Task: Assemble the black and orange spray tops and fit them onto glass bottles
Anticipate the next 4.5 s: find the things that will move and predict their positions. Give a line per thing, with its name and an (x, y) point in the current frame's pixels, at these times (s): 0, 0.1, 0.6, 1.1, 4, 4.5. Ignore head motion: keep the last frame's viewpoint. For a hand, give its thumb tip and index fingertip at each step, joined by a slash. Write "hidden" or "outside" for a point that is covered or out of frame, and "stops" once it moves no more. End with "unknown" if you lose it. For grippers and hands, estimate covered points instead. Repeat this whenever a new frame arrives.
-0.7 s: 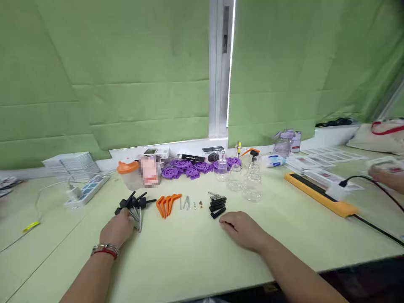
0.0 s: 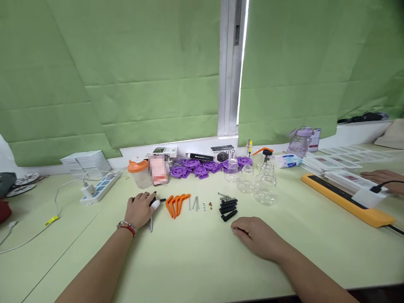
left hand: (153, 203)/(156, 194) (154, 205)/(157, 196) (161, 203)/(161, 194) (161, 203)/(161, 193) (174, 229)/(181, 224) (213, 226)/(215, 200)
right hand: (238, 228)/(240, 239) (237, 228)/(240, 240) (237, 227)/(240, 237) (235, 224)/(235, 233) (256, 242)/(251, 222) (215, 209)/(214, 193)

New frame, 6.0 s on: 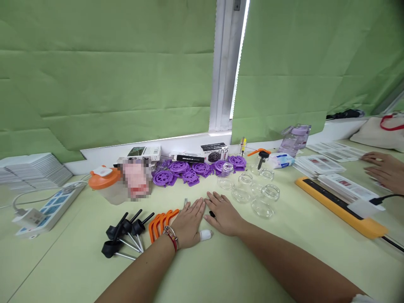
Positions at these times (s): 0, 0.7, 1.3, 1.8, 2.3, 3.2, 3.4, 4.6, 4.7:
black spray top with metal tube: (138, 227) (138, 227) (138, 227) (138, 227) (138, 227) (151, 212) (150, 213) (154, 214) (155, 214)
bunch of orange trigger levers: (162, 223) (162, 223) (162, 223) (161, 217) (163, 216) (178, 205) (173, 207) stops
bunch of black plastic tubes: (213, 214) (213, 205) (213, 204) (214, 204) (216, 210) stops
left hand: (210, 233)/(207, 203) (212, 227)/(208, 200) (211, 224)/(207, 197) (193, 215)/(194, 200) (179, 235)/(179, 213) (185, 216)/(182, 199) (144, 233)/(142, 211) (153, 218)/(157, 211) (156, 218)/(158, 212)
right hand: (205, 216)/(204, 198) (206, 207)/(205, 191) unknown

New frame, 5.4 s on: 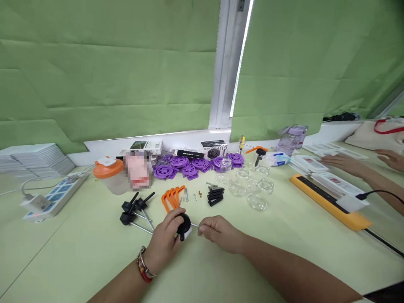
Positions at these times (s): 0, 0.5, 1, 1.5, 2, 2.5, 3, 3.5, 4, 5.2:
black spray top with metal tube: (183, 223) (179, 226) (178, 226) (178, 225) (177, 226) (176, 226) (174, 221) stops
right hand: (203, 224)/(200, 235) (199, 223)/(203, 226) (202, 196)/(202, 199) (200, 199)/(201, 203) (198, 199)/(199, 202) (199, 200)/(199, 202) (207, 212)/(208, 210) (209, 213)/(210, 211) (209, 212)/(209, 212) (208, 207)/(211, 218)

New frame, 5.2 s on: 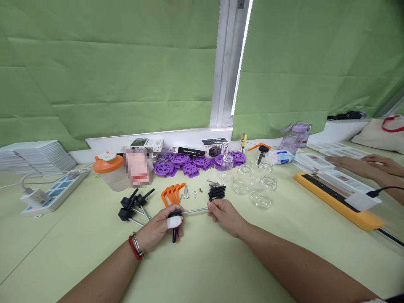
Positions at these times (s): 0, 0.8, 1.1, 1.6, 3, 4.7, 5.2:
black spray top with metal tube: (175, 215) (176, 215) (176, 215) (176, 214) (175, 215) (68, 233) (73, 234)
left hand: (183, 219)/(184, 215) (184, 218)/(184, 215) (184, 218)/(184, 215) (184, 218)/(184, 214) (183, 218)/(184, 213) (83, 219)/(77, 223) (109, 216)/(103, 212)

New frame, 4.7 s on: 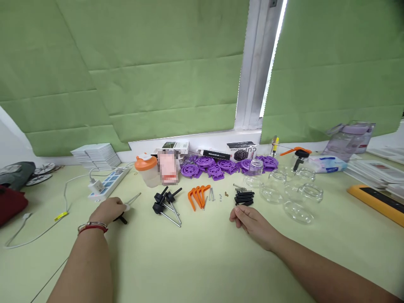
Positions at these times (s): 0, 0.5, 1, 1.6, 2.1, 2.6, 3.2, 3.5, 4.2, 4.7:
black spray top with metal tube: (158, 207) (158, 207) (161, 211) (168, 218) (211, 223) (210, 220) (207, 217) stops
left hand: (127, 206)/(123, 209) (146, 206)/(141, 202) unknown
right hand: (235, 207)/(232, 221) (234, 208)/(232, 221) (231, 195)/(229, 197) (228, 194)/(226, 198) (246, 205)/(244, 210) (236, 204)/(238, 210) (239, 207)/(239, 207) (238, 209)/(238, 208) (238, 209)/(239, 211) (236, 208)/(239, 216)

